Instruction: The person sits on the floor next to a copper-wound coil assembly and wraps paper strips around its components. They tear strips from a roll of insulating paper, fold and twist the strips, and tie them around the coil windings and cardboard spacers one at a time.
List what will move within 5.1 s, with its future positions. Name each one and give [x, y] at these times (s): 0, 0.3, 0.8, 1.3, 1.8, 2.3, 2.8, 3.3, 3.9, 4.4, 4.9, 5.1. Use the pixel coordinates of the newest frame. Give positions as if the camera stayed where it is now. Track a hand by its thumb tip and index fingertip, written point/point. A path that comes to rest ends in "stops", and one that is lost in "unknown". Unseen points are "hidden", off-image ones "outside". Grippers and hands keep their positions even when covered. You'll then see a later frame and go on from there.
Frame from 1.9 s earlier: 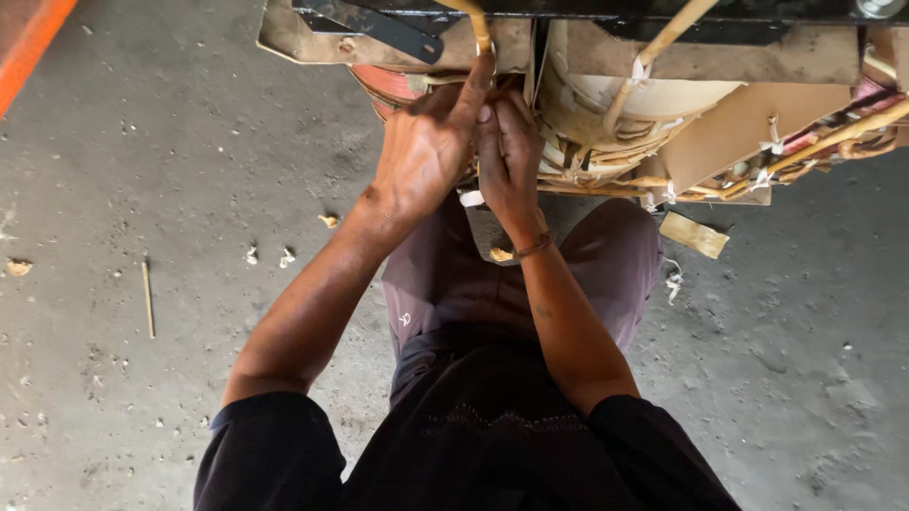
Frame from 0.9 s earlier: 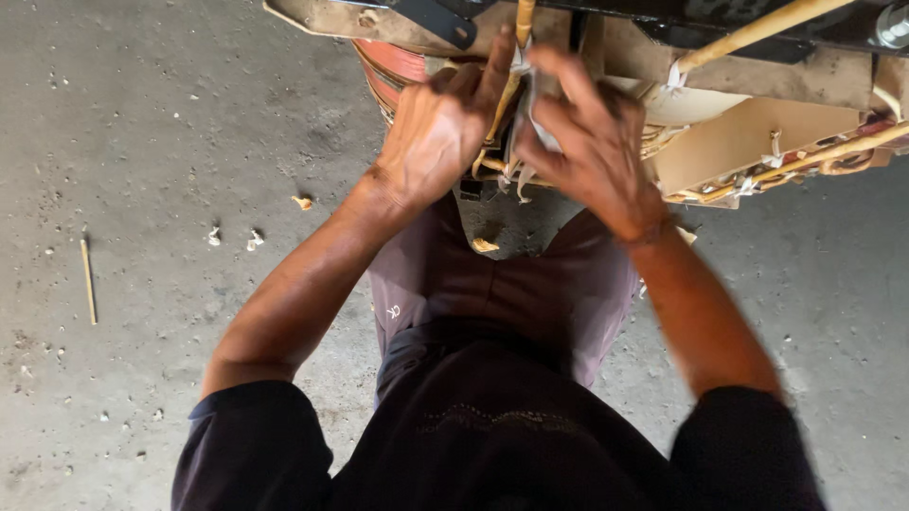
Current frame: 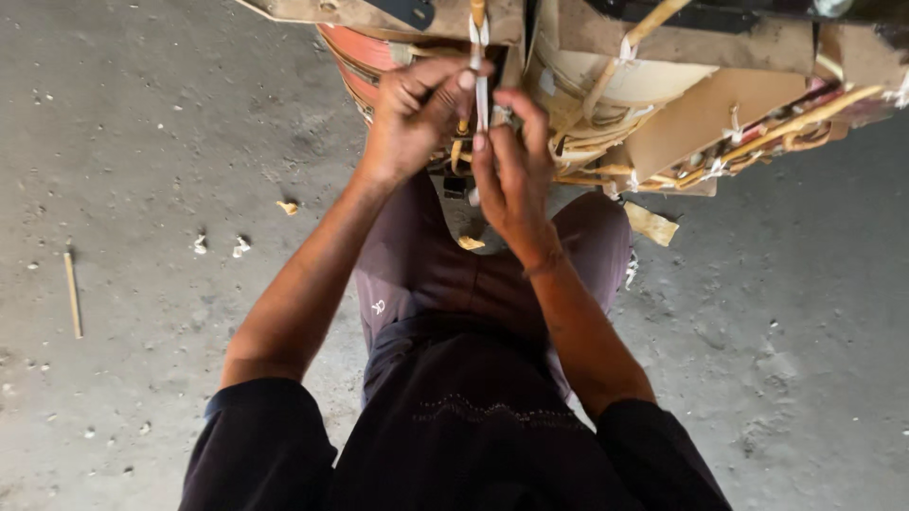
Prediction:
white insulating tape strip: [481, 99] [525, 129] [538, 130] [552, 97] [579, 65] [530, 189] [483, 95] [454, 152] [465, 80] [380, 184] hidden hidden
flat dark metal blade: [402, 9] [402, 9] [402, 9] [402, 9] [402, 9] outside [405, 44] [464, 96] [555, 68] [504, 47] [507, 59] [504, 57]
left hand: [474, 85]/[489, 73] [488, 81]/[487, 56] [485, 79]/[469, 82] [505, 73]/[496, 87] [500, 85]/[488, 89] [525, 64]/[503, 41] [479, 69]/[489, 59] [472, 96]/[485, 74] [499, 54]/[489, 44] [476, 84]/[474, 76] [462, 81]/[459, 86] [463, 76]/[457, 92]
right hand: [487, 136]/[485, 133] [543, 55]/[523, 90] [553, 48]/[545, 83] [582, 19]/[577, 61] [612, 17]/[601, 36] [418, 19]/outside [473, 63]/[476, 79] [503, 97]/[499, 133] [562, 115]/[561, 126] [506, 109]/[524, 94] [485, 121]/[519, 107] [477, 119]/[513, 102]

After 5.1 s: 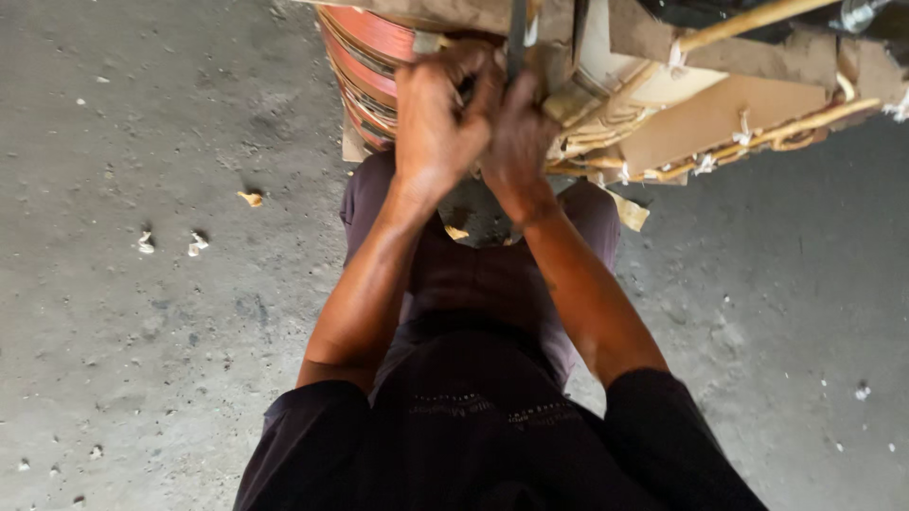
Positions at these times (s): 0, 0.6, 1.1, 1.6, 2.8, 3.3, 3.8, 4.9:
white insulating tape strip: hidden hidden hidden hidden hidden [386, 91] [377, 26] [374, 112]
flat dark metal blade: [516, 40] [510, 58] [507, 55] [500, 54] [499, 49] [547, 85] [513, 192] [734, 84]
left hand: [492, 64]/[484, 81] [488, 60]/[480, 84] [487, 67]/[484, 83] [483, 63]/[480, 82] [484, 60]/[485, 63] [375, 34]/[393, 53] outside/[366, 18] [273, 27]/[315, 41]
right hand: [476, 104]/[515, 87] [464, 110]/[507, 76] [465, 111]/[515, 80] [458, 107]/[499, 72] [454, 99]/[479, 70] [508, 117]/[520, 114] [497, 219]/[506, 211] [777, 137]/[793, 131]

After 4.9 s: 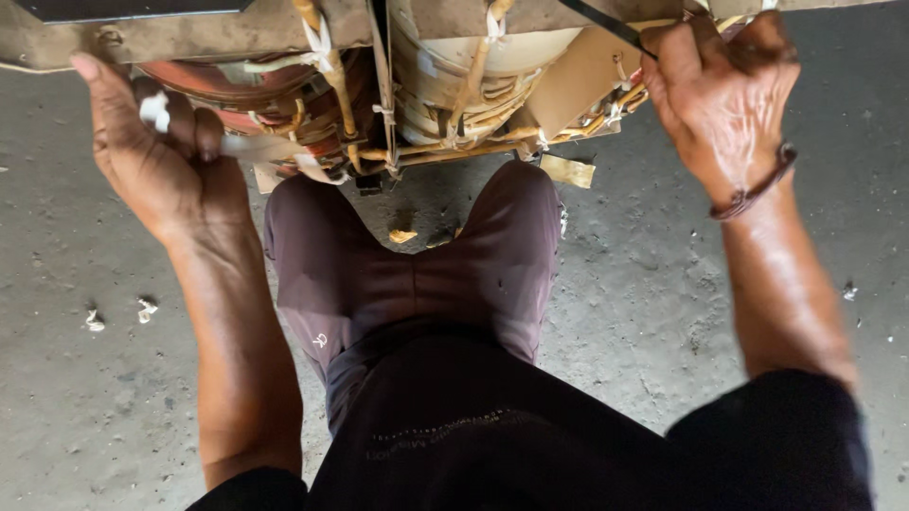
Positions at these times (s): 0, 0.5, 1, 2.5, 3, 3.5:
white insulating tape strip: [234, 145] [319, 228] [375, 259] hidden hidden hidden
left hand: [76, 86]/[135, 88] [287, 168]/[295, 150] [385, 216]/[387, 195] unknown
right hand: [658, 73]/[672, 62] [670, 45]/[691, 27] [652, 60]/[648, 54] [381, 158]/[396, 159] unknown

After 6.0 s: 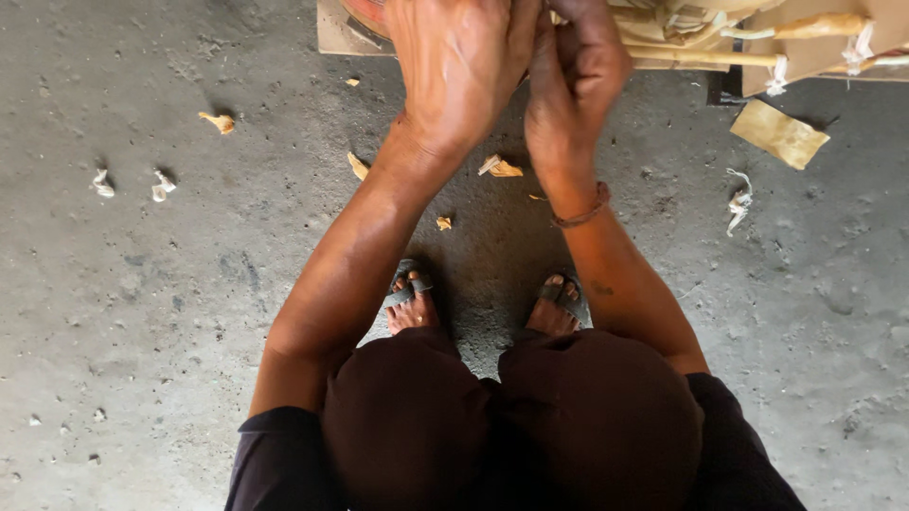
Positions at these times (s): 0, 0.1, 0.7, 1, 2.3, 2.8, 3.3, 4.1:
white insulating tape strip: hidden hidden outside hidden outside [517, 11] outside [538, 10]
right hand: [544, 12]/[538, 4] [533, 9]/outside outside outside [525, 43]/[524, 51] [503, 28]/outside outside [542, 32]/[511, 46]

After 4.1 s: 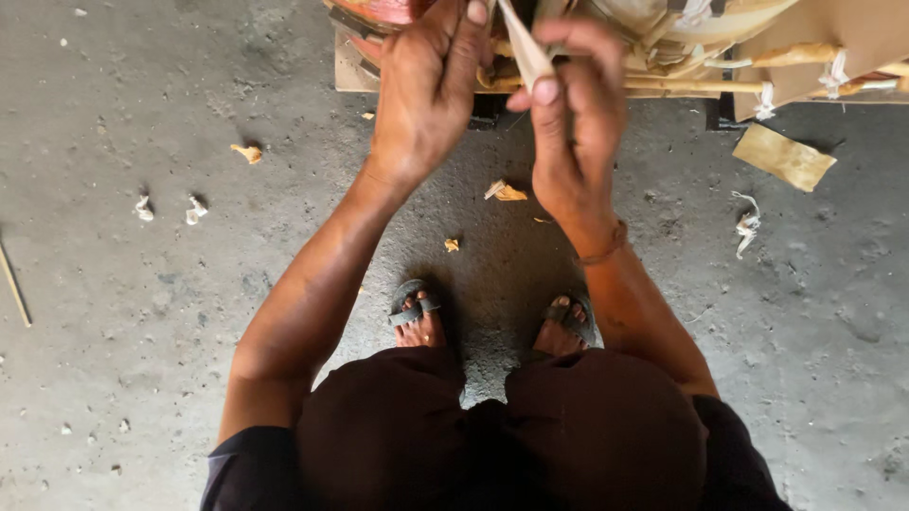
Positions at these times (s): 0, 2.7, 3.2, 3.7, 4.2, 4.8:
white insulating tape strip: [525, 51] hidden [516, 70] outside [573, 18] [620, 22]
left hand: [473, 8]/[478, 44] [449, 5]/[442, 32] [483, 32]/[489, 68] [541, 11]/[531, 4] [548, 17]/outside [517, 30]/outside
right hand: [530, 70]/[505, 82] [478, 55]/[474, 51] [525, 94]/[500, 88] [594, 7]/[581, 31] [600, 20]/[587, 58] outside/[643, 38]

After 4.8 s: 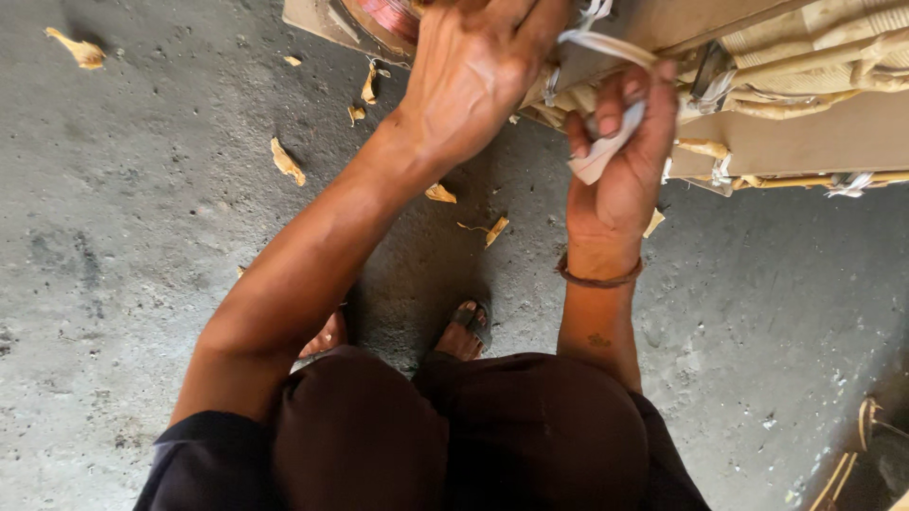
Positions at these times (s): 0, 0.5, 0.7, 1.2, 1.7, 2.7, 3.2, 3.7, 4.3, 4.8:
white insulating tape strip: [632, 85] [564, 108] [577, 88] [613, 32] [647, 49] [519, 123] [547, 82] [579, 35] [550, 59] [524, 79]
flat dark metal blade: hidden hidden hidden hidden hidden hidden hidden hidden [598, 86] [576, 79]
left hand: [537, 50]/[549, 6] [560, 52]/[555, 41] [536, 85]/[542, 72] [544, 81]/[579, 47] [566, 68]/[605, 34] [557, 59]/[520, 77] [544, 26]/[520, 1] [569, 47]/[559, 44] [552, 65]/[556, 40] [552, 64]/[542, 68]
right hand: [676, 80]/[636, 104] [566, 108]/[556, 110] [548, 114]/[566, 106] [677, 117]/[695, 88] [675, 156]/[713, 139] [494, 221]/[528, 216] outside unknown

